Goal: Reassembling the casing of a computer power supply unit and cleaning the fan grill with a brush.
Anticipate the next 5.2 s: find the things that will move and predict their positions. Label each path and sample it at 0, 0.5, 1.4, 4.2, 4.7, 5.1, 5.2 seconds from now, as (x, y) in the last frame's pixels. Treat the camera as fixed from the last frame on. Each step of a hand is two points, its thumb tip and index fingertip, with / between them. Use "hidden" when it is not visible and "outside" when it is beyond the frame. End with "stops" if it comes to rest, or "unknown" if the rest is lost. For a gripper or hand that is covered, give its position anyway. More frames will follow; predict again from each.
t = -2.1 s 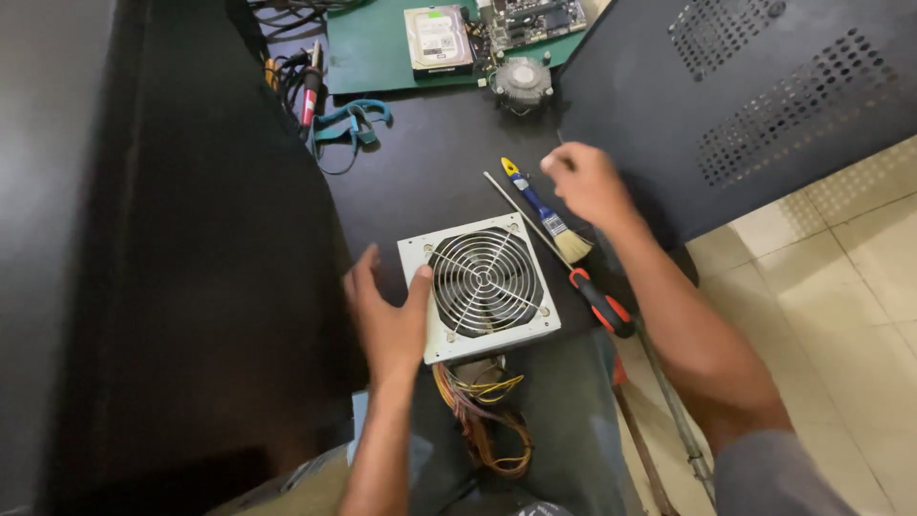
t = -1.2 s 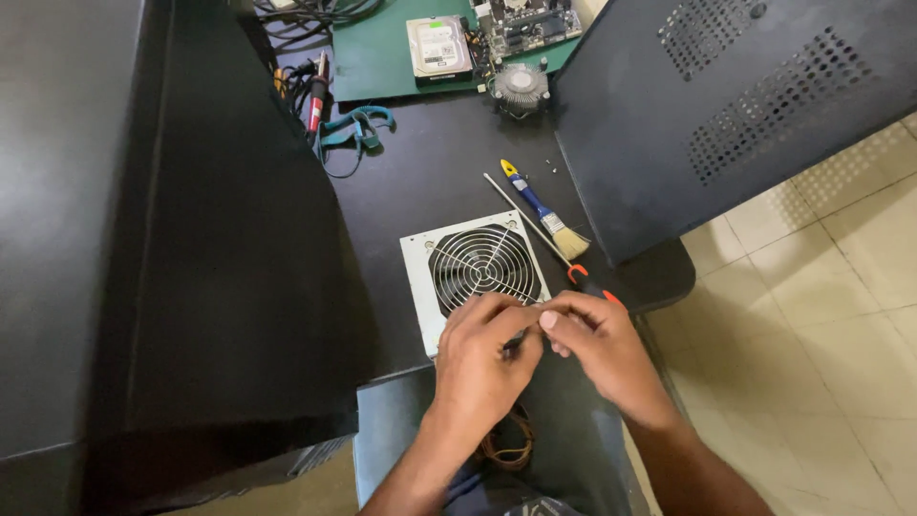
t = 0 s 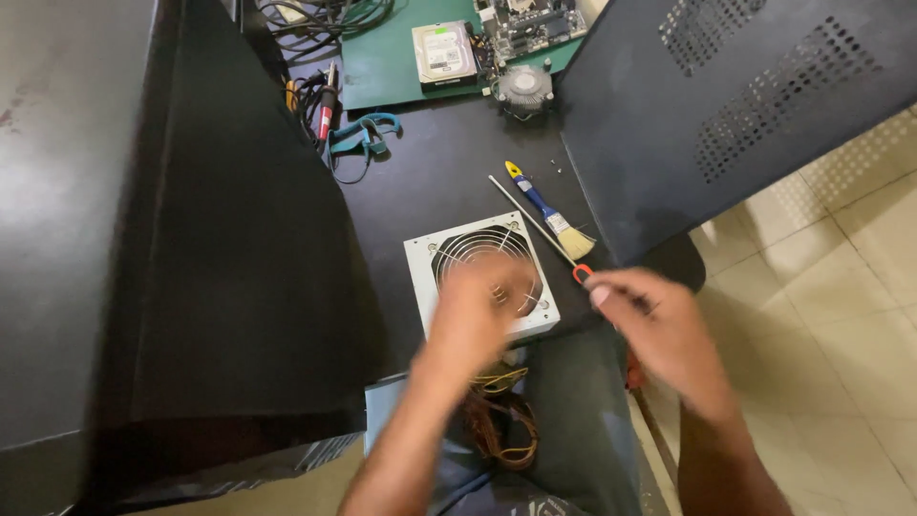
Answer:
long screwdriver with red and black handle: (573, 264) (579, 263) (755, 190) hidden (696, 134) (588, 92) (583, 90)
small silver screw: hidden hidden (475, 200) (492, 223) (480, 223) (502, 216) (507, 217)
left hand: (523, 290)/(534, 284) (517, 200)/(513, 196) (466, 208)/(475, 197) (486, 229)/(496, 220) (491, 225)/(499, 224) (496, 201)/(515, 200) (493, 195)/(511, 192)
right hand: (597, 289)/(585, 278) (607, 305)/(621, 278) outside unknown

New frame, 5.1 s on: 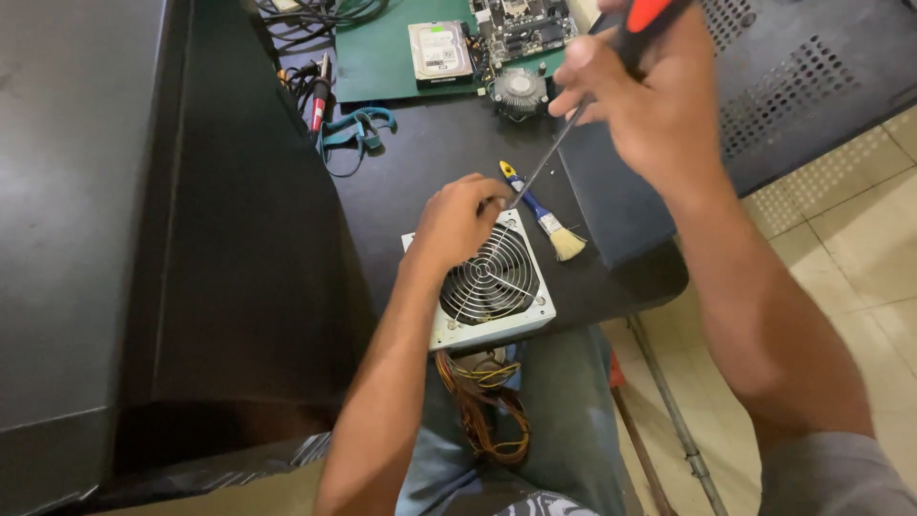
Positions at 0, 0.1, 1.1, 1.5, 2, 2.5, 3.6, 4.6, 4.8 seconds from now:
long screwdriver with red and black handle: (595, 93) (588, 92) (559, 93) (536, 90) (527, 98) (532, 87) (543, 89) (593, 70) (590, 80)
left hand: (493, 198)/(510, 198) (489, 193)/(506, 191) (526, 184)/(534, 175) (534, 179)/(534, 173) (534, 180)/(522, 187) (528, 177)/(530, 168) (529, 183)/(529, 184) (492, 206)/(512, 180) (494, 206)/(513, 183)
right hand: (575, 41)/(591, 29) (566, 42)/(592, 15) (528, 116)/(525, 92) (506, 129)/(555, 145) (499, 141)/(508, 142) (520, 138)/(535, 136) (524, 137)/(548, 136) (569, 98)/(574, 92) (570, 107)/(576, 106)

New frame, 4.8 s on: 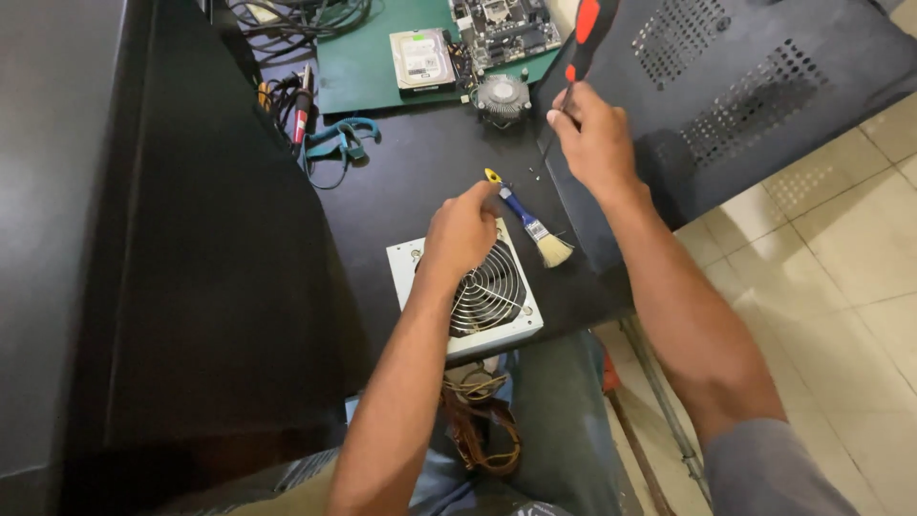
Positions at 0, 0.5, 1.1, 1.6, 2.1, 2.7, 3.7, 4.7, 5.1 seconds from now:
long screwdriver with red and black handle: (572, 83) (576, 88) (608, 38) (660, 32) (669, 34) (656, 41) (420, 124) (371, 120) (375, 127)
small silver screw: (537, 176) (537, 176) (510, 168) (486, 161) (481, 166) (465, 168) (389, 255) hidden hidden
left hand: (480, 212)/(499, 188) (480, 209)/(496, 189) (498, 188)/(497, 166) (476, 171)/(483, 157) (485, 176)/(480, 165) (473, 185)/(460, 167) (384, 242)/(389, 222) (395, 217)/(393, 200) (397, 212)/(390, 199)
right hand: (552, 111)/(559, 109) (555, 113)/(563, 114) (559, 81)/(565, 80) (597, 64)/(604, 63) (608, 60)/(614, 63) (588, 73)/(597, 66) (392, 171)/(406, 169) (373, 188)/(356, 160) (374, 187)/(387, 182)

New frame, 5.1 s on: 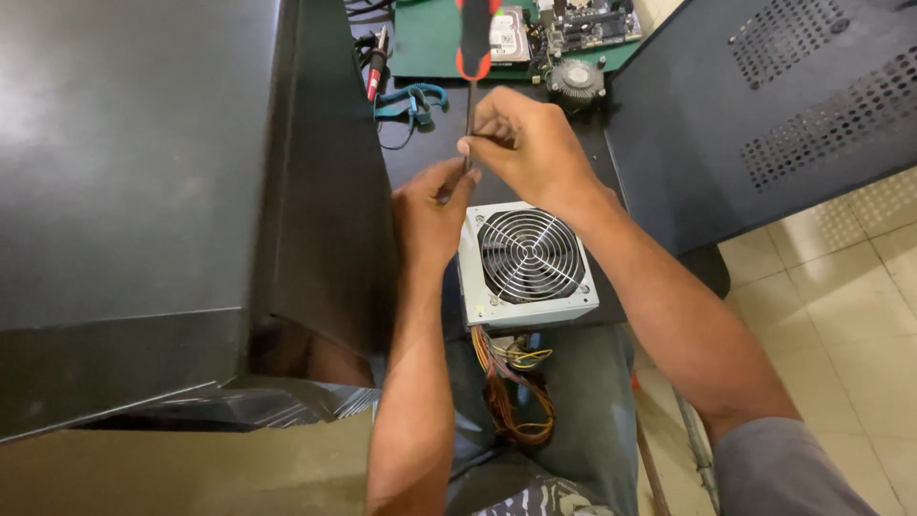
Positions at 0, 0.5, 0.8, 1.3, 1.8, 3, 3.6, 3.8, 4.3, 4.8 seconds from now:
long screwdriver with red and black handle: (473, 86) (474, 100) (468, 96) (456, 98) (574, 50) (722, 50) (739, 59) (749, 63) (774, 83) (744, 166)
small silver screw: hidden hidden hidden hidden hidden (539, 157) (514, 181) (517, 185) (522, 193) (589, 279)
left hand: (474, 175)/(469, 161) (474, 180)/(471, 171) (475, 180)/(473, 164) (468, 182)/(473, 166) (475, 213)/(464, 179) (526, 200)/(502, 178) (517, 192)/(517, 182) (520, 195)/(520, 182) (525, 201)/(526, 189) (558, 250)/(564, 238)
right hand: (463, 144)/(477, 140) (455, 153)/(480, 138) (466, 146)/(467, 134) (460, 149)/(453, 135) (560, 61)/(573, 47) (670, 76)/(697, 58) (667, 91)/(700, 72) (675, 97)/(709, 77) (683, 120)/(709, 100) (680, 205)/(698, 188)

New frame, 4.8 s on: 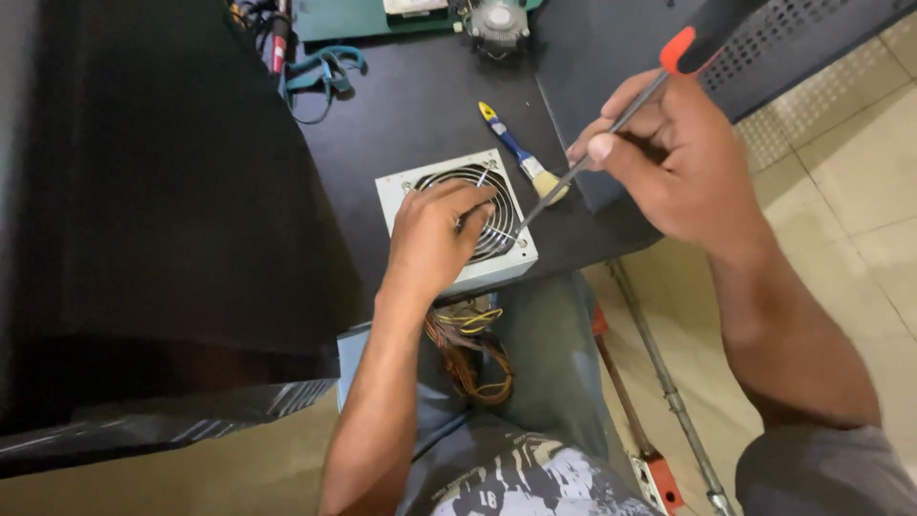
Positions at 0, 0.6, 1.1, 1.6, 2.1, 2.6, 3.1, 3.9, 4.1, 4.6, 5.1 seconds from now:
long screwdriver with red and black handle: (656, 85) (636, 108) (621, 121) (607, 146) (610, 147) (623, 152) (601, 158) (626, 154) (603, 154) (580, 152) (596, 161)
left hand: (491, 205)/(497, 192) (518, 264)/(523, 239) (520, 264)/(525, 240) (551, 250)/(557, 228) (522, 271)/(555, 216) (521, 266)/(554, 224) (543, 248)/(548, 234) stops
right hand: (597, 138)/(613, 117) (585, 167)/(597, 145) (566, 178)/(590, 167) (549, 191)/(575, 179) (572, 196)/(570, 201) (563, 198)/(560, 186) (542, 200)/(581, 213) (597, 88)/(704, 44) (610, 143)/(652, 47) (557, 182)/(559, 164) (546, 206)/(562, 190)

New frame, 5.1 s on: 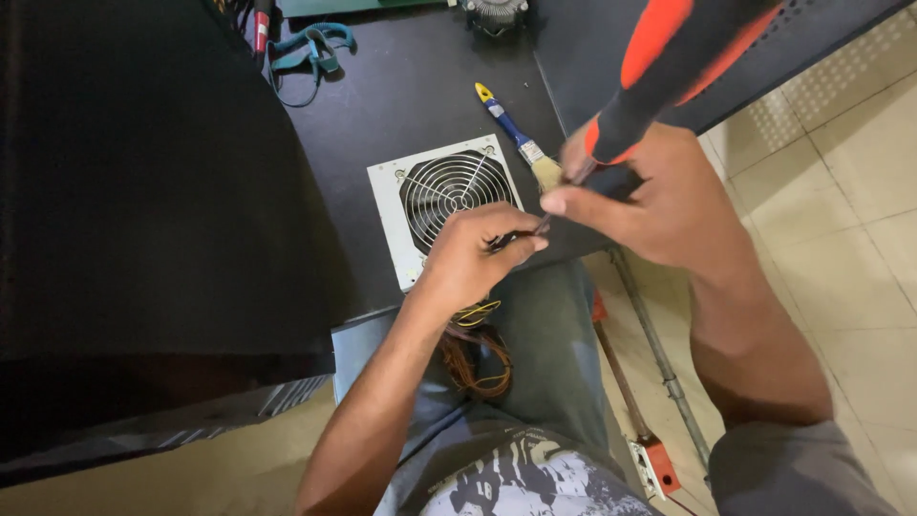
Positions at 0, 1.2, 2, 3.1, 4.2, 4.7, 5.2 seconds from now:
long screwdriver with red and black handle: (602, 148) (622, 139) (677, 98) outside outside (693, 43) (707, 51)
small silver screw: (524, 85) (524, 85) hidden (525, 76) (436, 150) (416, 161) (415, 161)
left hand: (543, 243)/(548, 228) (522, 256)/(541, 229) (524, 258)/(542, 226) (531, 255)/(526, 259) (434, 160)/(434, 142) (406, 165)/(408, 141) (408, 169)/(409, 146)
right hand: (547, 197)/(564, 179) (572, 188)/(539, 165) (591, 141)/(595, 137) (568, 10)/(580, 13) (587, 19)/(625, 13) (574, 62)/(616, 58) (582, 71)/(627, 65)

